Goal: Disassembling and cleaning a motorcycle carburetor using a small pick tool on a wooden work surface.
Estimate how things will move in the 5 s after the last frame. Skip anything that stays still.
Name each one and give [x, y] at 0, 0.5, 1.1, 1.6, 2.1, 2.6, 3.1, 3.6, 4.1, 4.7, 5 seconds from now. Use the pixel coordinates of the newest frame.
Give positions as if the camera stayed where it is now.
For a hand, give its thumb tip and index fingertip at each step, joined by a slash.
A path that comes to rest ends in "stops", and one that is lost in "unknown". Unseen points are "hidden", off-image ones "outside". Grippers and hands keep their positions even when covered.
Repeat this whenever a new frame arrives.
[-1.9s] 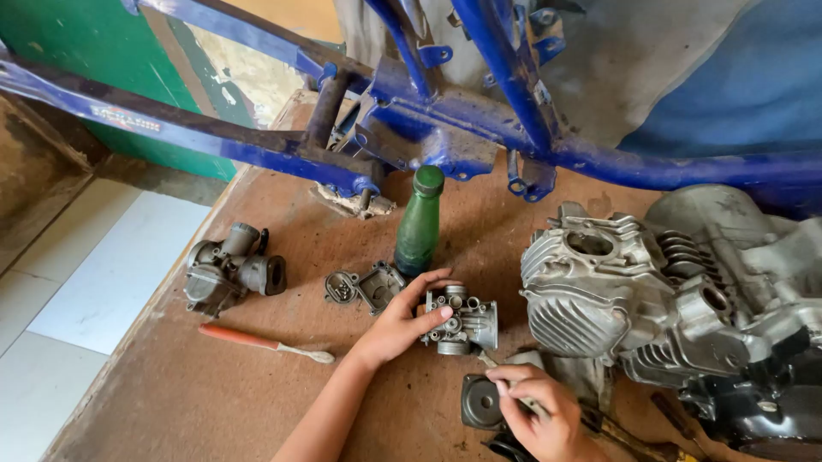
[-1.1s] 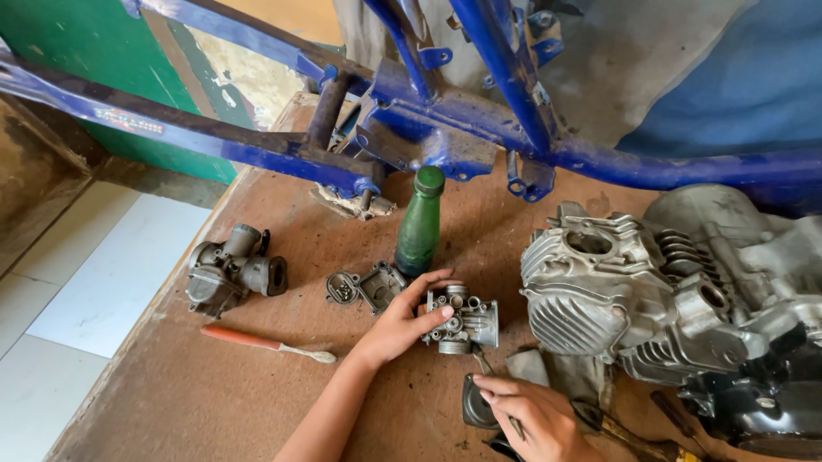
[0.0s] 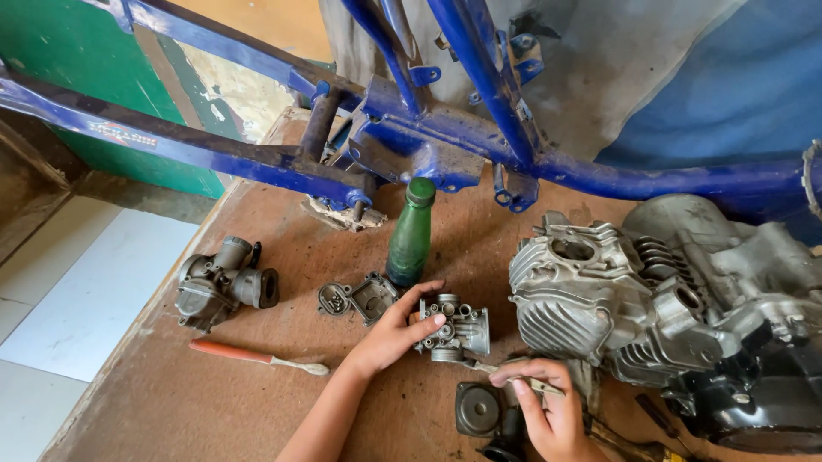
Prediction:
silver open carburetor body: [452, 330] [454, 327] [452, 326] [449, 339] [452, 337] [455, 343] [452, 363] [449, 374] stops
beige toothbrush: [511, 377] [509, 383] [528, 389] [436, 296] [431, 294] [435, 278] [436, 290] [430, 325] [435, 332] [450, 306] [454, 307]
left hand: [440, 322]/[443, 287] [441, 322]/[444, 287] [437, 313]/[443, 285] [404, 287]/[438, 284] [399, 286]/[441, 282] [406, 293]/[438, 300] [411, 287]/[449, 313] [434, 310]/[449, 324] [430, 311]/[440, 324] [432, 304]/[430, 342] [432, 303]/[428, 342]
right hand: [518, 386]/[525, 370] [512, 395]/[521, 382] [518, 397]/[522, 378] [437, 291]/[432, 254] [433, 275]/[433, 248] [442, 259]/[443, 214] [438, 273]/[445, 220] [433, 310]/[430, 256] [438, 310]/[438, 273] [451, 292]/[461, 249] [458, 293]/[470, 261]

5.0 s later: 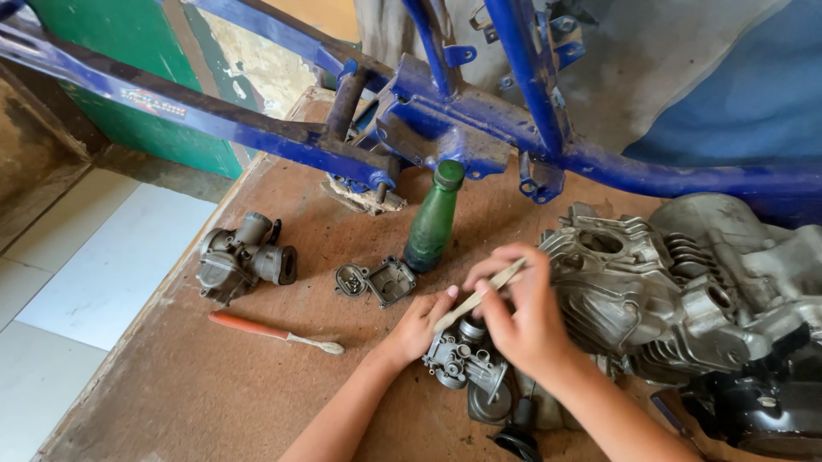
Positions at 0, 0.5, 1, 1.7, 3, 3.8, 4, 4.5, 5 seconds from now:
beige toothbrush: [479, 294] [477, 307] [483, 304] [510, 268] [547, 262] [543, 277] [542, 279] [510, 265] [482, 274]
green plastic bottle: [434, 218] [434, 218] [434, 218] [434, 218] [442, 212] [445, 282] [459, 274] [471, 257] [453, 260]
left hand: [453, 290]/[446, 329] [455, 296]/[453, 327] [455, 298]/[455, 325] [456, 294]/[452, 324] [456, 245]/[421, 194] [434, 291]/[442, 264] [447, 279]/[460, 256] [459, 258]/[477, 249] [448, 267]/[464, 261]
right hand: [483, 280]/[498, 249] [480, 291]/[487, 258] [481, 291]/[492, 265] [512, 260]/[516, 213] [553, 244]/[562, 201] [539, 259]/[532, 227] [532, 267]/[516, 246] [482, 242]/[468, 215] [472, 263]/[456, 238]

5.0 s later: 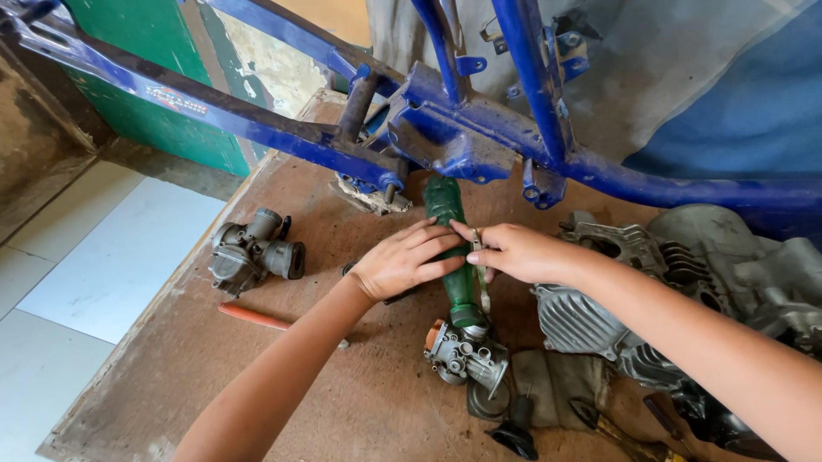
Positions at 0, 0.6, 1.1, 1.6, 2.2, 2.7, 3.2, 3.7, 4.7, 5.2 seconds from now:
beige toothbrush: [480, 269] [480, 268] [490, 264] [494, 264] [511, 249] [603, 167] [574, 214] [477, 311] [465, 337] [473, 307]
green plastic bottle: [453, 254] [448, 244] [453, 242] [452, 235] [450, 236] [475, 230] [474, 201] stops
left hand: [449, 261]/[464, 256] [447, 272]/[458, 267] [454, 269]/[464, 269] [454, 268]/[465, 268] [457, 266]/[466, 262] [469, 251]/[473, 205] [465, 237]/[449, 186] [474, 302]/[490, 304] [475, 319]/[490, 311] [468, 302]/[481, 307]
right hand: [471, 258]/[456, 235] [472, 262]/[457, 239] [485, 259]/[461, 229] [490, 259]/[467, 231] [508, 241]/[489, 216] [613, 155]/[597, 136] [588, 202]/[572, 185] [477, 301]/[479, 280] [467, 326]/[471, 314] [478, 289]/[480, 272]

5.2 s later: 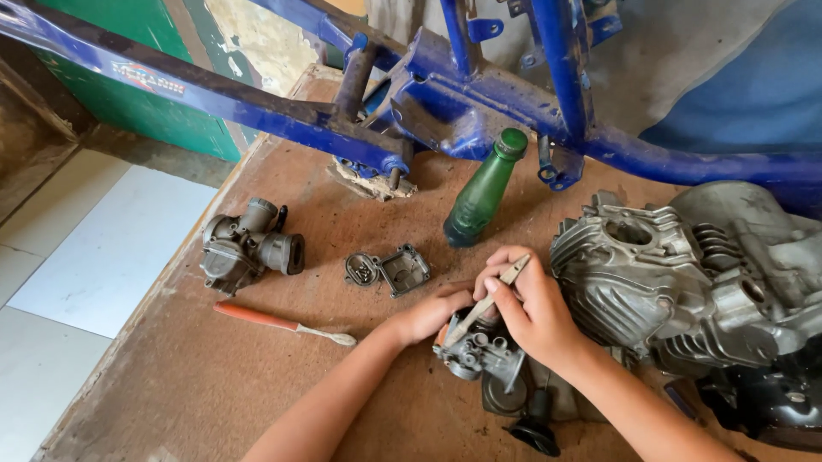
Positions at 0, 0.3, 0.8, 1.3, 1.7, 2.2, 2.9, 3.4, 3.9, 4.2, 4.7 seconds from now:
silver open carburetor body: [479, 354] [469, 358] [471, 357] [470, 351] [474, 349] [469, 351] [473, 350] [475, 349] [472, 349] [471, 353] [479, 337]
beige toothbrush: [485, 302] [483, 306] [497, 296] [486, 300] [504, 286] [489, 309] [493, 292] [495, 282] [498, 280] [487, 275] [482, 278]
left hand: [477, 295]/[490, 299] [473, 292]/[478, 312] [470, 283]/[474, 308] [458, 283]/[473, 284] [463, 281]/[476, 286] [464, 277]/[476, 288] [472, 271]/[475, 306] [476, 271]/[479, 310] [476, 271]/[483, 304] [481, 282]/[493, 282] [467, 278]/[485, 280]
right hand: [490, 282]/[491, 264] [489, 284]/[492, 268] [498, 272]/[501, 256] [490, 281]/[493, 263] [506, 270]/[514, 253] [486, 291]/[485, 274] [494, 268]/[486, 243] [498, 260]/[485, 235] [496, 266]/[494, 240] [492, 247]/[500, 201] [486, 247]/[493, 213]

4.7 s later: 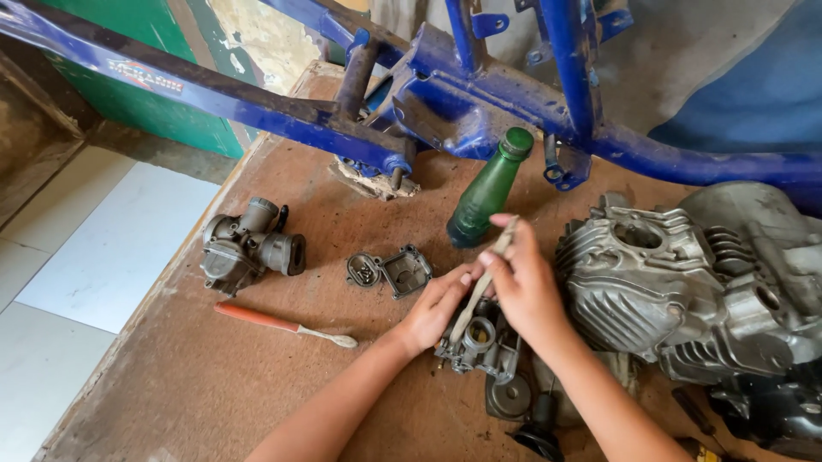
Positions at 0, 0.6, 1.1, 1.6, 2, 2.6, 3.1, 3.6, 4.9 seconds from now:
beige toothbrush: [483, 281] [484, 273] [461, 301] [466, 289] [478, 277] [476, 269] [506, 252] [466, 283] [457, 298]
left hand: [468, 280]/[487, 283] [474, 285]/[488, 287] [465, 290]/[480, 291] [464, 280]/[483, 286] [468, 282]/[487, 290] [467, 279]/[485, 286] [472, 269]/[490, 271] [459, 266]/[479, 287] [460, 273]/[475, 303]
right hand: [488, 249]/[494, 213] [489, 243]/[494, 212] [460, 275]/[461, 241] [466, 257]/[466, 224] [481, 244]/[484, 215] [483, 238]/[487, 210] [513, 227]/[525, 198] [469, 255]/[475, 226] [454, 271]/[457, 236]

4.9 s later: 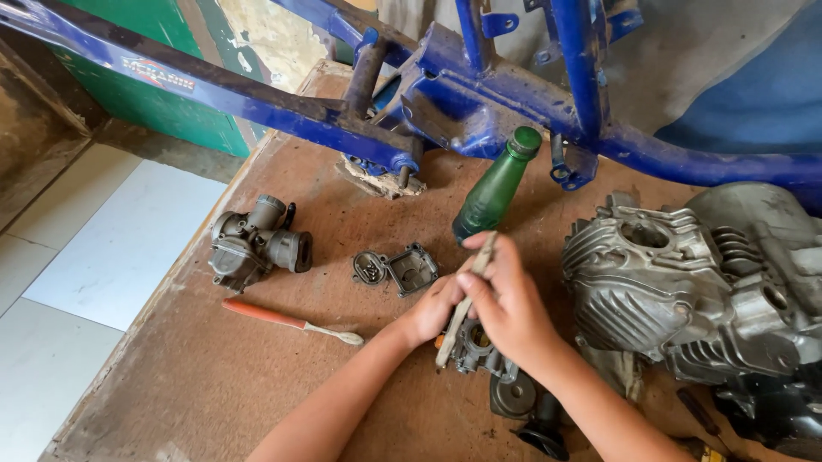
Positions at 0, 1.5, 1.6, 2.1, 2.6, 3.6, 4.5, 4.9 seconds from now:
beige toothbrush: [466, 299] [496, 270] [473, 290] [463, 295] [487, 275] [447, 314] [464, 275] [461, 279]
right hand: [464, 273]/[468, 238] [502, 243]/[497, 223] [470, 258]/[466, 238] [461, 269]/[459, 252] [489, 244]/[487, 231] [431, 291]/[422, 280] [451, 253]/[448, 233] [448, 257]/[444, 237]

